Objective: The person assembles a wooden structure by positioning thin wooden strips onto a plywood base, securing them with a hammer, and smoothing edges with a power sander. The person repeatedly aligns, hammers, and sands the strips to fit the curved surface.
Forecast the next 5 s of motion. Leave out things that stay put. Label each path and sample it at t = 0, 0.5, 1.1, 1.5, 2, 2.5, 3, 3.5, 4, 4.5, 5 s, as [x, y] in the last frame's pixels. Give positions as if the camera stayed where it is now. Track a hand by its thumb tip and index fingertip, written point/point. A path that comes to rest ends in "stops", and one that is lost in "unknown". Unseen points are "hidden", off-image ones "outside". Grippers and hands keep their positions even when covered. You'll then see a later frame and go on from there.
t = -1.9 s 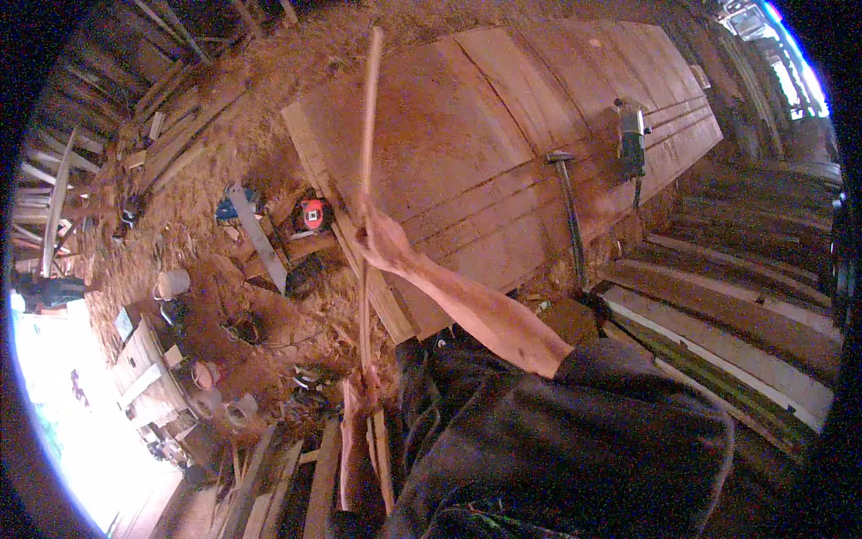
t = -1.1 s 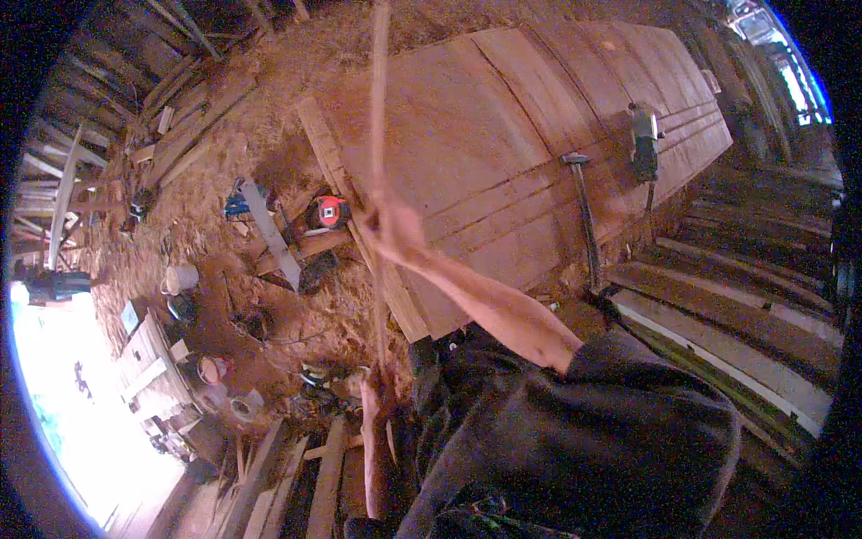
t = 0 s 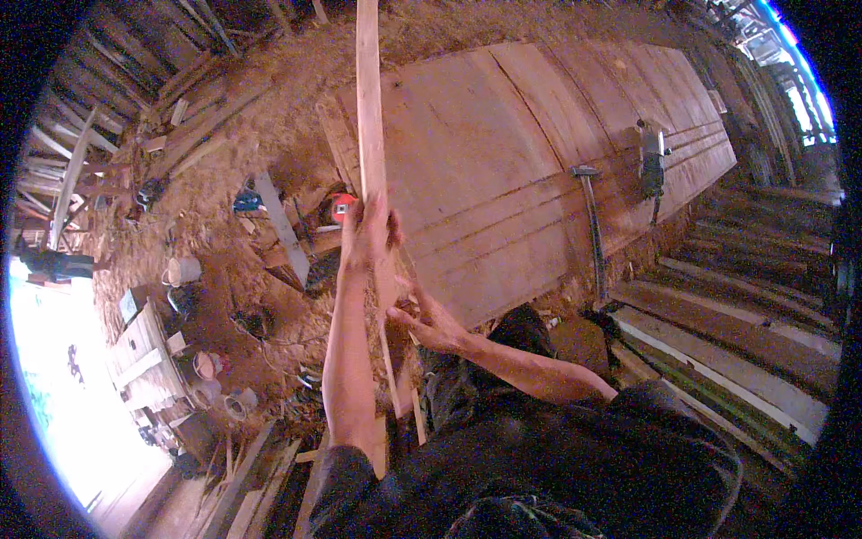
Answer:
long thin wooden strip: [376, 186] [450, 182] [444, 176] [445, 198] [445, 199] [424, 164] [422, 166] [433, 182] [432, 184] [430, 164] [432, 165]
left hand: [371, 192]/[389, 195] [451, 223]/[445, 216] [409, 160]/[400, 153] [400, 89]/[366, 72] [382, 74]/[365, 65] [361, 65]/[355, 63] [368, 71]/[366, 64] [368, 71]/[360, 63] [366, 73]/[361, 66] [374, 73]/[363, 63] [380, 72]/[370, 64]
right hand: [391, 305]/[395, 272] [523, 318]/[536, 287] [506, 348]/[523, 322] [506, 352]/[517, 345] [512, 337]/[517, 342] [518, 338]/[522, 344] [512, 343]/[516, 346] [512, 334]/[513, 343] stops

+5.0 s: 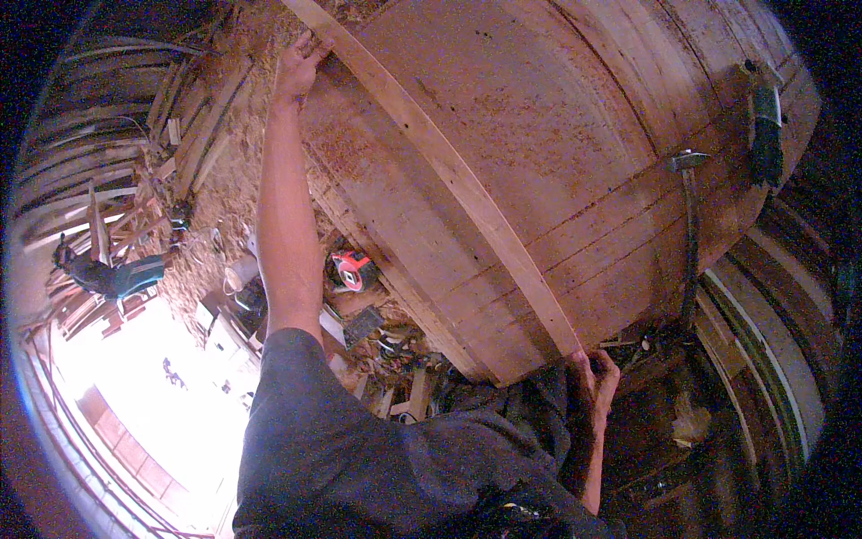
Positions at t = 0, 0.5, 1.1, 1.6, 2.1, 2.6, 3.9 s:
long thin wooden strip: [448, 166] [444, 163] [446, 163] [445, 163] [454, 189] [454, 193] [443, 171]
left hand: [332, 41]/[320, 30] [332, 44]/[321, 28] [333, 43]/[315, 31] [341, 62]/[304, 58] [440, 119]/[361, 96] [430, 116]/[360, 95] [433, 122]/[365, 103]

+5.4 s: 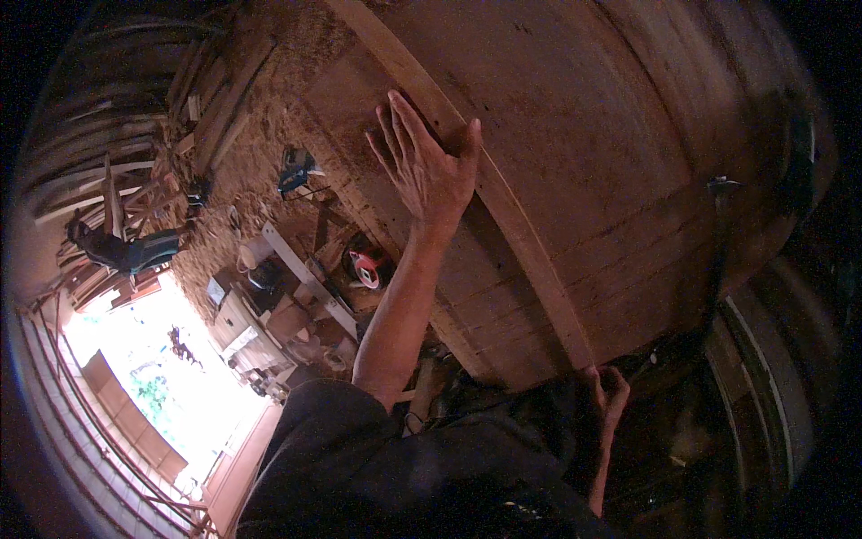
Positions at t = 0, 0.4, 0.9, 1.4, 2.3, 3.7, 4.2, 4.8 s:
long thin wooden strip: [482, 175] [486, 184] [529, 258] stops
hammer: [719, 252] [719, 252] [718, 242] [496, 121] [468, 76] [644, 283] [605, 282] [583, 281]
left hand: [478, 122]/[401, 95] [473, 128]/[428, 100] [472, 121]/[426, 100] [470, 126]/[420, 102] [475, 128]/[428, 105] [557, 299]/[502, 264] [560, 298]/[512, 271] [570, 296]/[513, 270]
right hand: [592, 372]/[594, 371] [649, 353]/[659, 346] [699, 305]/[714, 291] [554, 217]/[566, 177] [526, 148]/[525, 102] [618, 337]/[618, 332] [609, 341]/[602, 324] [600, 349]/[599, 331]

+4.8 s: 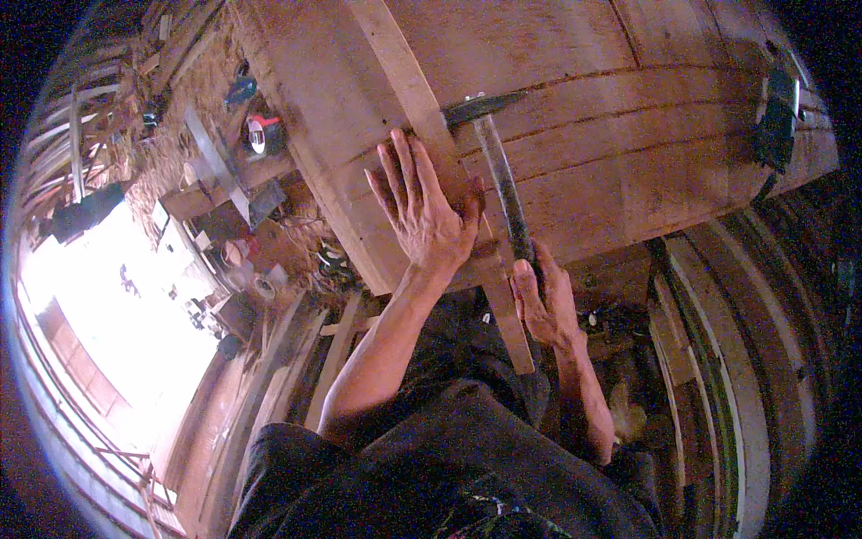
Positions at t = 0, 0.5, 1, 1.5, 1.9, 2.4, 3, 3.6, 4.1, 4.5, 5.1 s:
hammer: [501, 175] [493, 123] [515, 119] [493, 126] [399, 152] [415, 150] [813, 172] [798, 147] stops
teal corded trim router: [777, 112] [777, 112] [777, 112] [777, 112] [777, 112] [777, 112] [777, 112] [777, 112] [771, 105] [786, 152] [760, 369]
right hand: [517, 263]/[520, 247] [525, 223]/[542, 178] [523, 217]/[539, 177] [515, 221]/[531, 179] [423, 241]/[435, 213] [451, 263]/[461, 217] [787, 163]/[792, 170] unknown

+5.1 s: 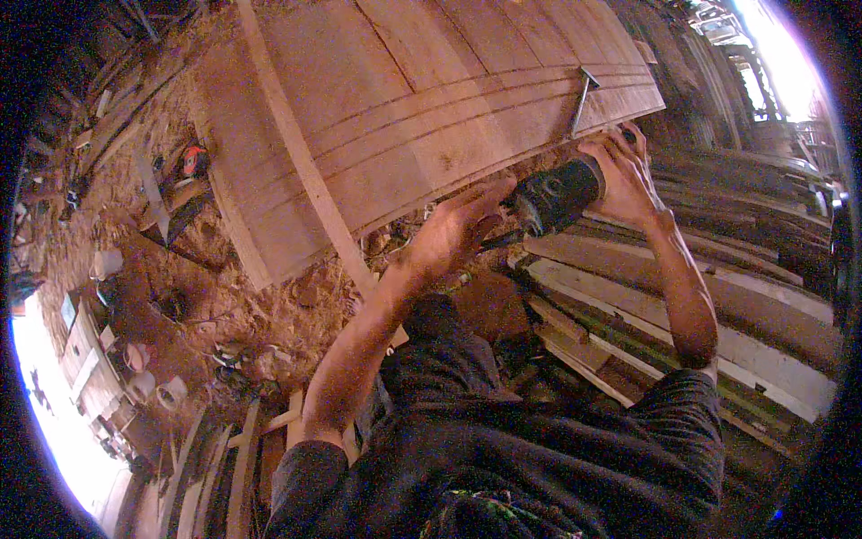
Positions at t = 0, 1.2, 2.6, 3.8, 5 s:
teal corded trim router: [571, 186] [517, 371] [341, 86] [289, 99] [325, 97]
left hand: [498, 228]/[504, 183] [450, 410]/[464, 351] [252, 104]/[256, 88] [269, 108]/[264, 91] [267, 114]/[260, 93]
right hand: [587, 200]/[581, 150] [569, 305]/[561, 299] [334, 112]/[367, 93] [312, 112]/[328, 98] [332, 121]/[341, 107]

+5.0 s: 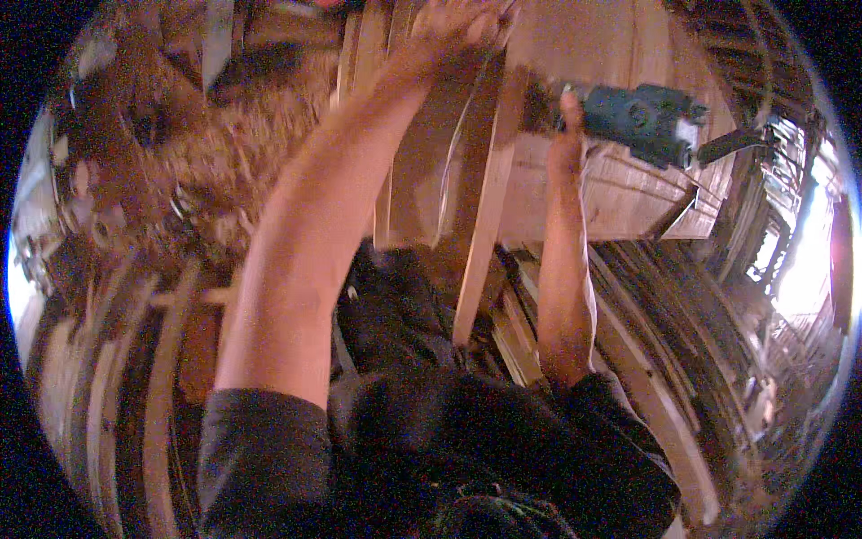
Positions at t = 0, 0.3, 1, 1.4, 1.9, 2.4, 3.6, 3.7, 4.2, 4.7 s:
teal corded trim router: [626, 119] [589, 111] [593, 96] [599, 75] [616, 43] outside outside outside outside [631, 126]
right hand: [556, 94]/[564, 80] [550, 86]/[563, 77] [539, 76]/[559, 72] [538, 59]/[562, 58] [563, 24]/[585, 30] outside outside outside outside [569, 102]/[597, 96]

